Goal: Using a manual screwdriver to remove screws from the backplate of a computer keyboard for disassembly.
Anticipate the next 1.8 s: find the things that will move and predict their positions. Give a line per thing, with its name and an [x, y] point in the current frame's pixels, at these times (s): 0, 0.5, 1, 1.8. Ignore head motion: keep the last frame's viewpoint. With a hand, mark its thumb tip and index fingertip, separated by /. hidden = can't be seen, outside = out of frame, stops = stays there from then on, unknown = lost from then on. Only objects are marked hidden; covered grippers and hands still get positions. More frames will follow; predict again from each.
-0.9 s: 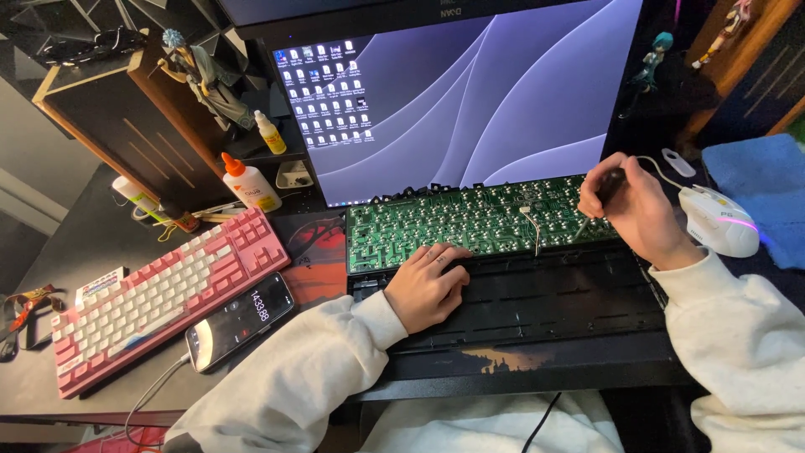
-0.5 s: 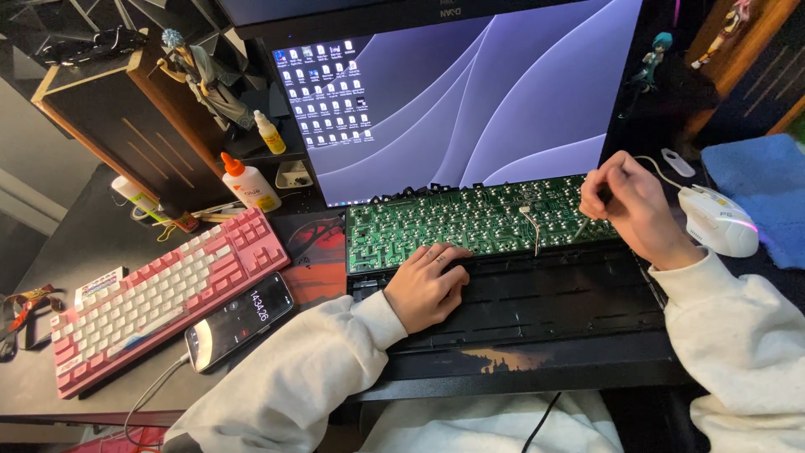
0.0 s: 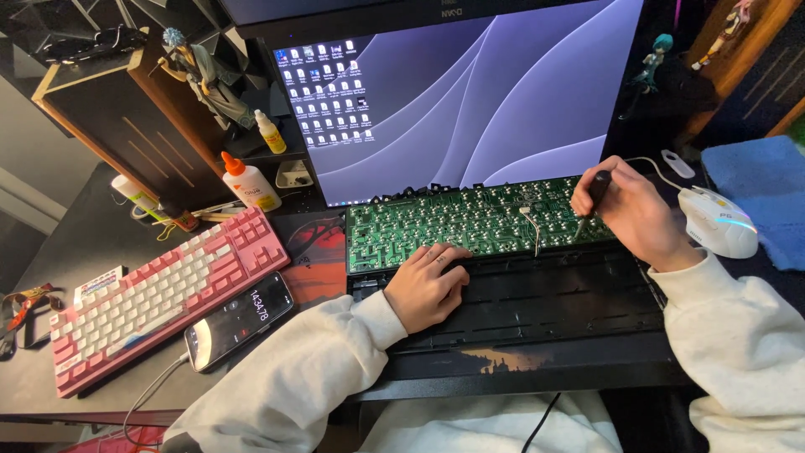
black-handled screwdriver: [592, 201] [596, 199] [592, 201] [581, 223]
right hand: [613, 175]/[591, 185] [620, 168]/[594, 181] [601, 182]/[601, 171] [582, 212]/[573, 218]

